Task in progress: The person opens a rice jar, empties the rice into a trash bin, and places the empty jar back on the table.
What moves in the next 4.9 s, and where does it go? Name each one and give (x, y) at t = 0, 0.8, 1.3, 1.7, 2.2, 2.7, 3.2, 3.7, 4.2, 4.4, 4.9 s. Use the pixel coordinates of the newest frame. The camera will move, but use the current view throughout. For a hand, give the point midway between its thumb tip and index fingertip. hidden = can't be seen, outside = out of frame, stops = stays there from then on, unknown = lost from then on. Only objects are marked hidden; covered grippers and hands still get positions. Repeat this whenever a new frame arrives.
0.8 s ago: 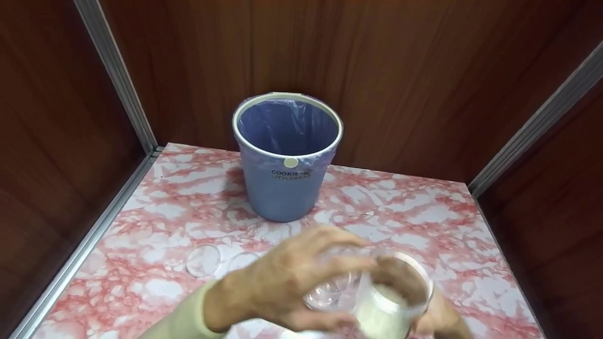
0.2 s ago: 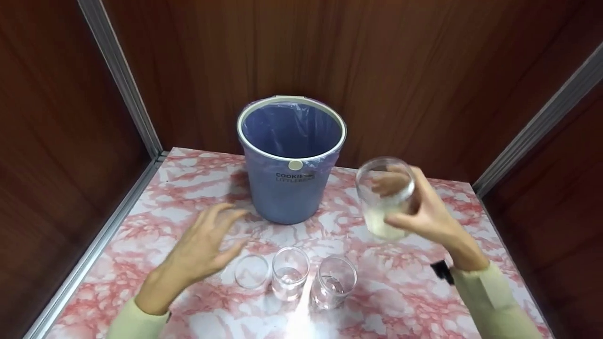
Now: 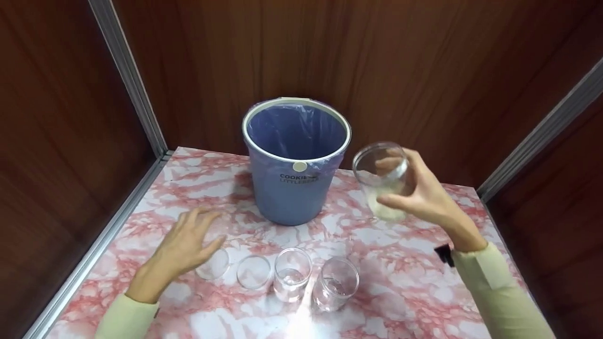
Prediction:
clear plastic rice jar: (383, 181) (365, 139) (347, 130) (341, 126) (335, 128) (333, 129) (332, 130) (330, 129) (326, 129) (324, 127) hidden
clear round jar lid: (209, 232) (175, 249) hidden hidden hidden hidden hidden hidden hidden hidden hidden
left hand: (229, 222) (194, 238) (192, 245) stops
right hand: (387, 173) (363, 136) (349, 129) (341, 127) (335, 127) (334, 128) (332, 129) (332, 129) (327, 128) (325, 121) unknown

